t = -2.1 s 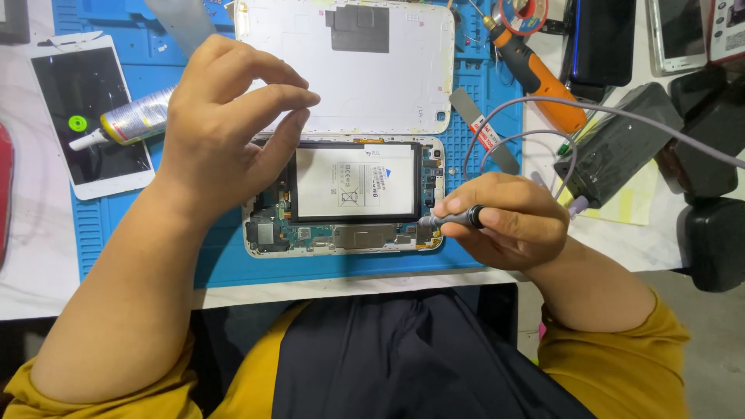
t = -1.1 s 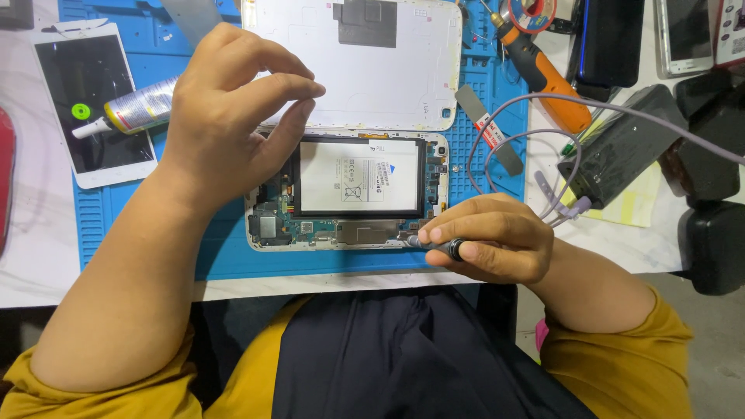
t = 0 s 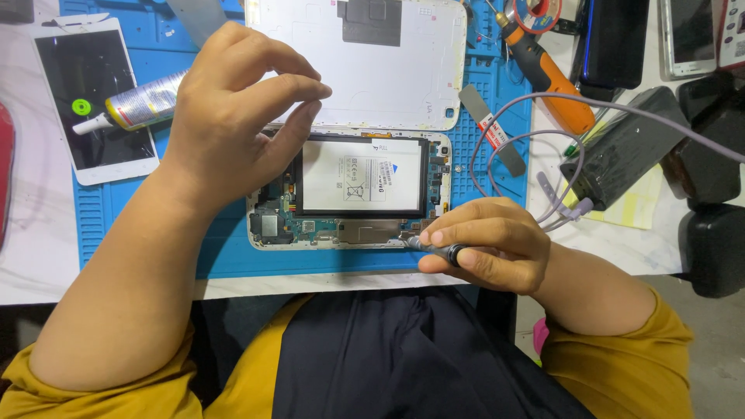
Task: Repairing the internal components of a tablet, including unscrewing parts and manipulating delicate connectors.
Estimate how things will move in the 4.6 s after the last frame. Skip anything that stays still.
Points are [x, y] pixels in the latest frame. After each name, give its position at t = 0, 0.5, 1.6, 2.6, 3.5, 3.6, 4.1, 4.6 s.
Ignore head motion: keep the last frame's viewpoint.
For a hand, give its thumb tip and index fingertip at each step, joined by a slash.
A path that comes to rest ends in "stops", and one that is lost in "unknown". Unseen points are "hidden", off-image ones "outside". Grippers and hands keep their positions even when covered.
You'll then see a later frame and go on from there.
small grey precision screwdriver: [436, 249] [421, 261] [427, 265] [428, 256] [424, 270] [427, 260] [414, 247] [418, 265]
left hand: [313, 86]/[319, 94] [314, 88]/[320, 96] [320, 91]/[323, 98] [322, 98]/[324, 103] stops
right hand: [425, 263]/[458, 259] [431, 271]/[407, 255] [429, 279]/[428, 279] [432, 267]/[420, 252] [425, 288]/[421, 291] [426, 276]/[421, 273] [422, 259]/[422, 247] [409, 284]/[411, 281]

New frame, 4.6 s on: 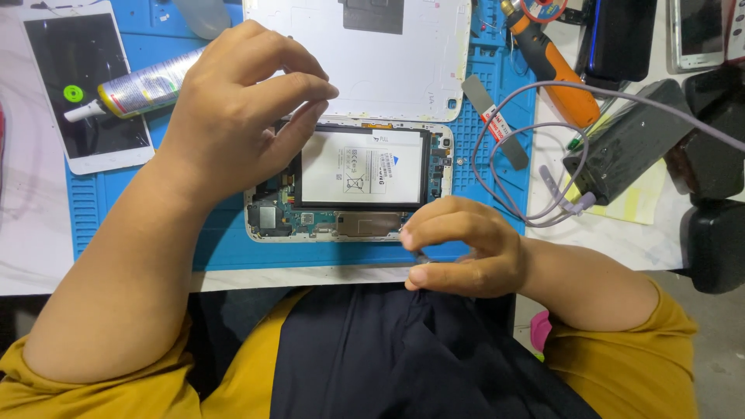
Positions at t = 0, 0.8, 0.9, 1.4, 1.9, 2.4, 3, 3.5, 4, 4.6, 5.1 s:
small grey precision screwdriver: [420, 257] [424, 252] [422, 247] [419, 251] [457, 269] [482, 252] [482, 233] [434, 245] [431, 252] [352, 262] [349, 260]
left hand: [326, 88]/[325, 93] [327, 94]/[329, 100] [332, 104]/[332, 105] [393, 232]/[391, 235] [401, 232]/[402, 227] [406, 231]/[409, 226] [256, 125]/[241, 133] [359, 173]/[325, 183] [356, 185]/[330, 176] [369, 152]/[330, 150] [353, 132]/[320, 149]
right hand: [410, 276]/[413, 274] [420, 265]/[430, 261] [411, 260]/[431, 267] [437, 272]/[429, 273] [449, 268]/[458, 265] [476, 261]/[508, 252] [476, 233]/[515, 226] [431, 251]/[460, 244] [422, 259]/[457, 252] [355, 263]/[368, 265] [348, 261]/[365, 271]

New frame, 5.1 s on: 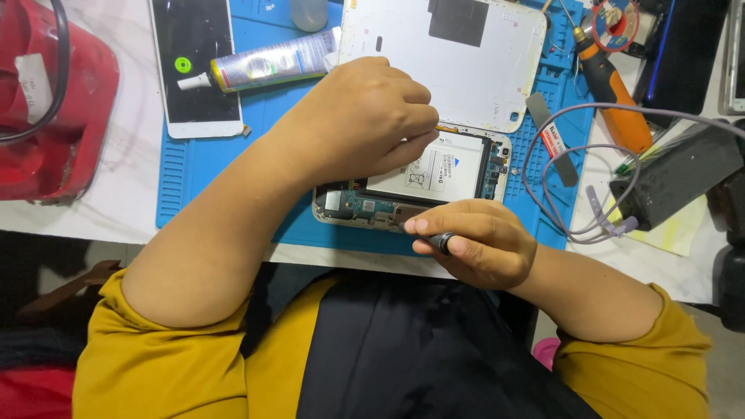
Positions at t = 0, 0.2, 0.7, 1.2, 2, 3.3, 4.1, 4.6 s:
small grey precision screwdriver: [428, 237] [424, 237] [425, 242] [425, 244] [418, 238] [412, 245] [418, 241] [413, 245]
left hand: [435, 125]/[401, 137] [439, 126]/[401, 137] [438, 127]/[399, 133] [437, 128]/[399, 133] [435, 131]/[404, 133] [406, 260]/[426, 239] [396, 240]/[404, 234] [393, 257]/[404, 241]
right hand: [419, 241]/[452, 246] [415, 239]/[446, 244] [413, 243]/[442, 248] [406, 254]/[443, 257] [408, 240]/[430, 241] [421, 258]/[429, 232] [428, 256]/[431, 255] [421, 263]/[431, 255]

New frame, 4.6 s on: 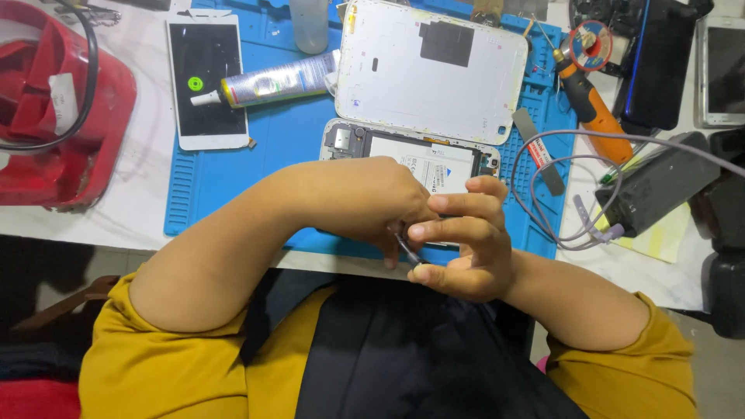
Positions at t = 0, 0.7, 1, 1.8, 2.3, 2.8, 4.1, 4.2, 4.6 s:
small grey precision screwdriver: [406, 248] [410, 248] [413, 254] [413, 243] [412, 238] [411, 240] [416, 237] [428, 241] [376, 219]
left hand: [388, 260]/[398, 245] [396, 258]/[400, 258] [405, 248]/[406, 251] [404, 257]/[409, 247] [410, 252]/[429, 224] [395, 252]/[407, 248] [376, 235]/[378, 221] [381, 232]/[380, 221] [388, 224]/[381, 229]
right hand: [414, 264]/[422, 256] [412, 269]/[415, 270] [414, 272]/[414, 275] [415, 262]/[420, 252] [414, 254]/[419, 244] [413, 252]/[419, 252] [416, 252]/[425, 248] [429, 255]/[427, 245] [530, 268]/[519, 261]

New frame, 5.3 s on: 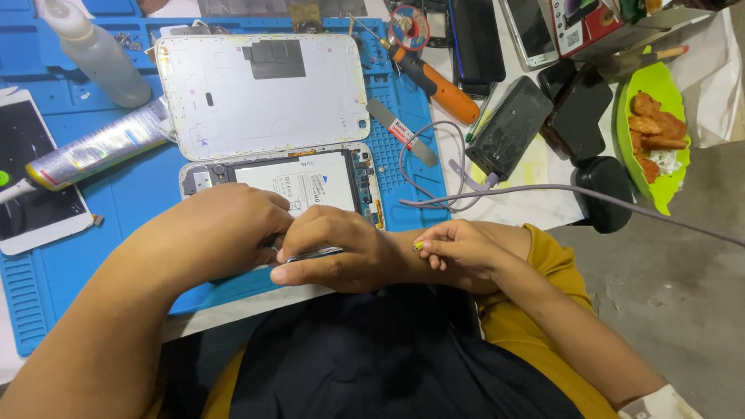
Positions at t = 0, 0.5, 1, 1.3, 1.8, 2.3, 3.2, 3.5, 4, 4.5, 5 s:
small grey precision screwdriver: [278, 256] [286, 264] [269, 272] [260, 271] [266, 263] [267, 272] [310, 206] [297, 212] [291, 223] [292, 234] [294, 236]
left hand: [270, 255]/[266, 258] [276, 251]/[271, 251] [269, 266]/[271, 256] [271, 266]/[266, 255] [272, 255]/[267, 250] [272, 257]/[265, 251] [225, 220]/[220, 220] [181, 187]/[181, 194] [150, 178]/[150, 187] [135, 227]/[134, 227] [175, 185]/[173, 196]
right hand: [296, 272]/[276, 277] [292, 270]/[271, 281] [287, 274]/[277, 272] [280, 274]/[253, 263] [282, 271]/[271, 259] [282, 264]/[256, 256] [330, 205]/[344, 178] [312, 209]/[318, 188] [301, 223]/[309, 201] [294, 238]/[301, 223] [295, 240]/[302, 224]

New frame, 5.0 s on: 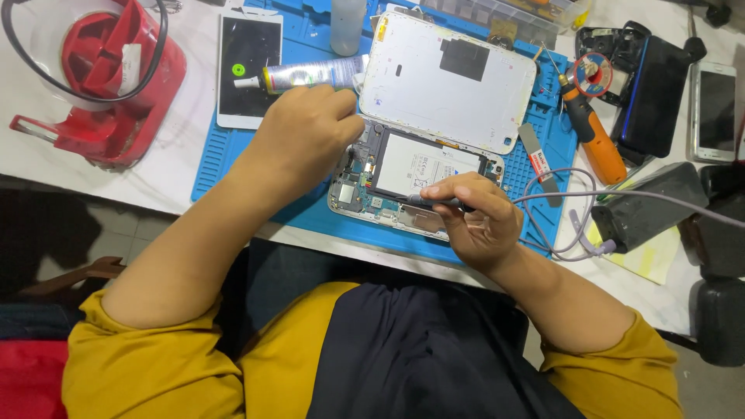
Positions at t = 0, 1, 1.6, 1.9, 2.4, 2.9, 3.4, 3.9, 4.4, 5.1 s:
small grey precision screwdriver: [439, 201] [420, 214] [401, 214] [397, 214] [392, 221] [388, 218] [383, 236] [388, 234] [392, 227] [388, 233]
left hand: [349, 124]/[345, 132] [423, 79]/[402, 94] [419, 90]/[403, 103] [421, 94]/[405, 107] [426, 100]/[408, 117] [383, 219]/[407, 217] [391, 230]/[384, 227] [387, 221]/[398, 223] [388, 220]/[396, 226] [390, 222]/[383, 224]
right hand: [434, 206]/[455, 193] [418, 222]/[447, 210] [401, 219]/[425, 213] [392, 223]/[415, 213] [396, 220]/[395, 224] [406, 223]/[397, 223] [408, 231]/[382, 246] [411, 229]/[377, 247] [413, 229]/[380, 236] [394, 232]/[389, 234]

